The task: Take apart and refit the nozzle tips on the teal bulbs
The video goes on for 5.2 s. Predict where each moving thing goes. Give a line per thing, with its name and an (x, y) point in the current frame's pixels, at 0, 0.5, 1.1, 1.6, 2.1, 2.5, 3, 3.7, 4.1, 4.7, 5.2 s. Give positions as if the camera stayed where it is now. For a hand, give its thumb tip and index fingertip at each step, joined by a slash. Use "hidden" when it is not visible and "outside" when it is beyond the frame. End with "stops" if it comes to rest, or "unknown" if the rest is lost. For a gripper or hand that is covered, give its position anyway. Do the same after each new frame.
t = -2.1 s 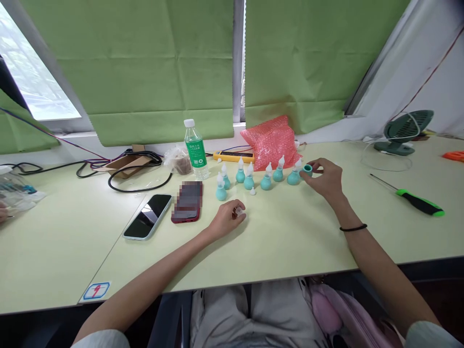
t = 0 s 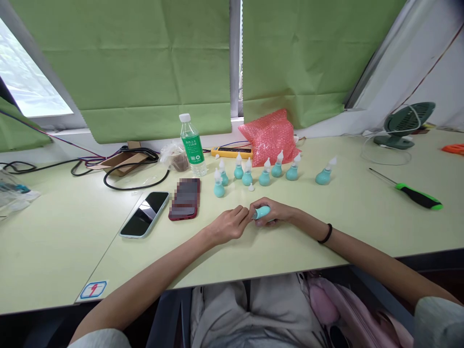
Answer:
teal bulb: (262, 212) (265, 214) (239, 217) (227, 208) (227, 210) (227, 208) (228, 213) (237, 183) stops
teal bulb: (265, 179) (265, 179) (265, 179) (265, 179) (265, 179) (265, 179) (265, 179) (265, 179) (265, 179) (262, 179) (231, 217)
white nozzle tip: (252, 187) (252, 187) (251, 188) (250, 189) (244, 199) (244, 201) (243, 205) (237, 166) (236, 167) stops
white nozzle tip: (268, 163) (268, 163) (268, 163) (268, 163) (268, 163) (268, 163) (268, 163) hidden hidden (266, 163) (245, 199)
left hand: (248, 220)/(255, 213) (249, 217)/(255, 208) (239, 202)/(239, 203) (239, 202)/(240, 204) (239, 205)/(241, 207) (241, 207)/(243, 208) (241, 212)/(242, 208) (227, 197)/(229, 188) (226, 198)/(231, 193) (231, 202)/(236, 200) (243, 206)/(244, 199)
right hand: (258, 226)/(254, 219) (255, 218)/(253, 216) (248, 208)/(248, 198) (250, 189)/(251, 188) (250, 198)/(246, 196) (251, 202)/(244, 199) (250, 205)/(243, 204) (236, 166)/(237, 170) (237, 163)/(237, 158) (261, 166)/(267, 170) (245, 193)/(243, 203)

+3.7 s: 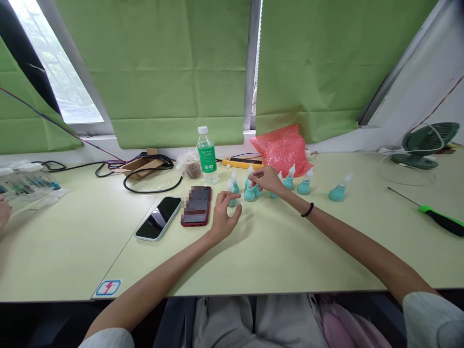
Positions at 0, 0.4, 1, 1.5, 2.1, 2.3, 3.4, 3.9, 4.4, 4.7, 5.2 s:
teal bulb: (273, 194) (273, 194) (276, 191) (245, 226) (245, 225) (242, 222) (246, 225) (247, 222) (244, 220) (242, 218) (237, 212)
white nozzle tip: hidden hidden (279, 176) (257, 210) (264, 206) hidden hidden hidden hidden hidden hidden
clear plastic collar: hidden hidden hidden (254, 215) (252, 211) (248, 207) (250, 209) (251, 209) (251, 209) (249, 208) (243, 201)
left hand: (240, 206)/(242, 198) (239, 208)/(244, 203) (243, 211)/(248, 210) (256, 216)/(256, 209) (253, 213)/(256, 215) (244, 205)/(254, 210) (253, 214)/(249, 213) (253, 215)/(249, 212) (252, 214)/(248, 212) (250, 214)/(245, 213) (244, 207)/(244, 202)
right hand: (249, 177)/(249, 181) (250, 174)/(250, 169) (273, 178)/(279, 182) (258, 203)/(255, 214) (263, 197)/(263, 211) (259, 205)/(262, 212) (257, 212)/(254, 210) (258, 210)/(255, 210) (257, 211)/(257, 212) (257, 213)/(257, 214) (259, 215)/(257, 219)

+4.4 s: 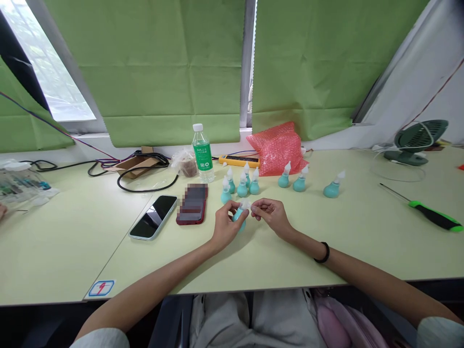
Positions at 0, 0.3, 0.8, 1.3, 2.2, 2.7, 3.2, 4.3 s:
teal bulb: (239, 217) (237, 215) (232, 209) (240, 212) (246, 218) (237, 211) (235, 211) (235, 208)
teal bulb: (254, 188) (254, 188) (254, 188) (254, 188) (254, 188) (254, 188) (255, 188) (244, 226)
white nozzle tip: (256, 173) (256, 173) (256, 173) (256, 173) (256, 173) (256, 173) (256, 174) (266, 205)
clear plastic collar: (246, 206) (244, 205) (238, 199) (251, 205) (266, 205) (267, 199) (267, 199) hidden
left hand: (247, 211)/(244, 209) (246, 211)/(241, 211) (240, 204)/(240, 200) (251, 214)/(250, 211) (257, 221)/(255, 220) (244, 212)/(245, 202) (243, 212)/(243, 197) (254, 226)/(253, 218)
right hand: (253, 208)/(252, 210) (252, 210)/(252, 211) (254, 213)/(252, 217) (254, 202)/(251, 202) (260, 196)/(267, 202) (263, 194)/(271, 197) (254, 182)/(259, 181) (255, 205)/(264, 215)

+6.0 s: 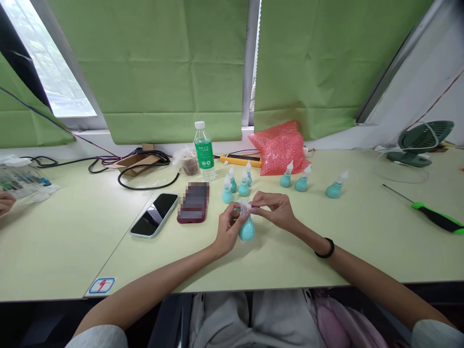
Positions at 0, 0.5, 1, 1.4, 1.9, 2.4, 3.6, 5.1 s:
teal bulb: (247, 229) (244, 227) (245, 227) (242, 229) (241, 228) (240, 229) (233, 207) (226, 196)
clear plastic collar: (245, 210) (244, 206) (243, 207) (243, 209) (244, 208) (245, 208) (243, 195) (269, 189)
left hand: (248, 214)/(247, 213) (248, 213)/(242, 214) (246, 213)/(240, 215) (245, 213)/(243, 215) (246, 210)/(244, 215) (247, 211)/(244, 215) (246, 206)/(239, 207) (233, 195)/(232, 186)
right hand: (253, 212)/(249, 206) (252, 209)/(249, 205) (251, 212)/(248, 208) (254, 212)/(250, 209) (254, 210)/(249, 207) (255, 213)/(250, 212) (251, 210)/(251, 214) (260, 191)/(264, 188)

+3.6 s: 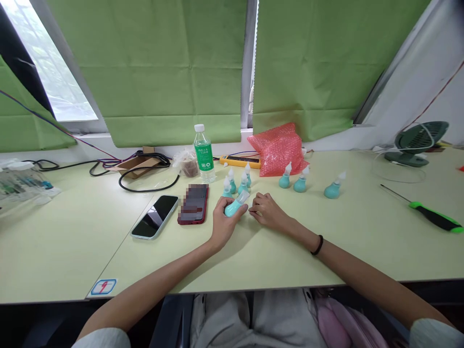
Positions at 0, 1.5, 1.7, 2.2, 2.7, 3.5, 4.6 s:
teal bulb: (237, 211) (237, 211) (237, 211) (237, 211) (263, 186) (276, 188) (276, 188)
teal bulb: (233, 208) (226, 197) (227, 198) (227, 201) (237, 199) hidden (264, 190)
teal bulb: (299, 185) (299, 185) (299, 185) (299, 185) (299, 185) (300, 184) (265, 225)
white nozzle tip: (306, 170) (306, 170) (306, 170) (306, 170) (306, 170) (308, 170) (239, 210)
clear plastic collar: (243, 196) (268, 190) (265, 198) hidden hidden hidden hidden
left hand: (245, 207)/(239, 208) (233, 196)/(231, 188) (233, 198)/(233, 190) (230, 199)/(232, 191) (236, 200)/(235, 191) (265, 186)/(267, 182) (241, 201)/(238, 217)
right hand: (250, 211)/(251, 214) (260, 192)/(263, 189) (255, 199)/(258, 197) (250, 205)/(250, 196) (262, 185)/(265, 181) (297, 174)/(312, 163) (253, 216)/(250, 220)

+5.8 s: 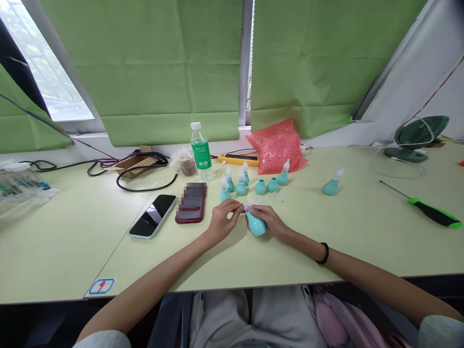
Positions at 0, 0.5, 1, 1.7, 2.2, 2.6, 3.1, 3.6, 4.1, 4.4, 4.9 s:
teal bulb: (256, 224) (256, 223) (262, 218) (263, 215) (255, 221) (258, 222) (285, 188) (285, 183) (288, 188) stops
teal bulb: (331, 187) (331, 187) (331, 187) (331, 187) (331, 187) (331, 187) (331, 187) (331, 187) (331, 187) (328, 181) (323, 171)
clear plastic collar: (247, 207) (247, 207) (247, 205) (248, 207) (243, 217) (241, 219) (241, 215) (239, 211) (246, 212) hidden hidden
left hand: (242, 209)/(246, 208) (243, 211)/(246, 211) (244, 208)/(245, 211) (233, 209)/(236, 208) (246, 208)/(237, 223) (246, 208)/(235, 223) (249, 217)/(239, 219) (243, 215)/(243, 205) (241, 216)/(249, 208) (241, 216)/(253, 210) (245, 211)/(247, 205)
right hand: (251, 208)/(245, 215) (251, 208)/(249, 217) (252, 206)/(250, 213) (252, 210)/(252, 213) (246, 222)/(244, 222) (250, 218)/(251, 227) (280, 180)/(277, 178) (288, 179)/(290, 177) (289, 179)/(292, 177) (320, 166)/(339, 154) (315, 167)/(320, 160)

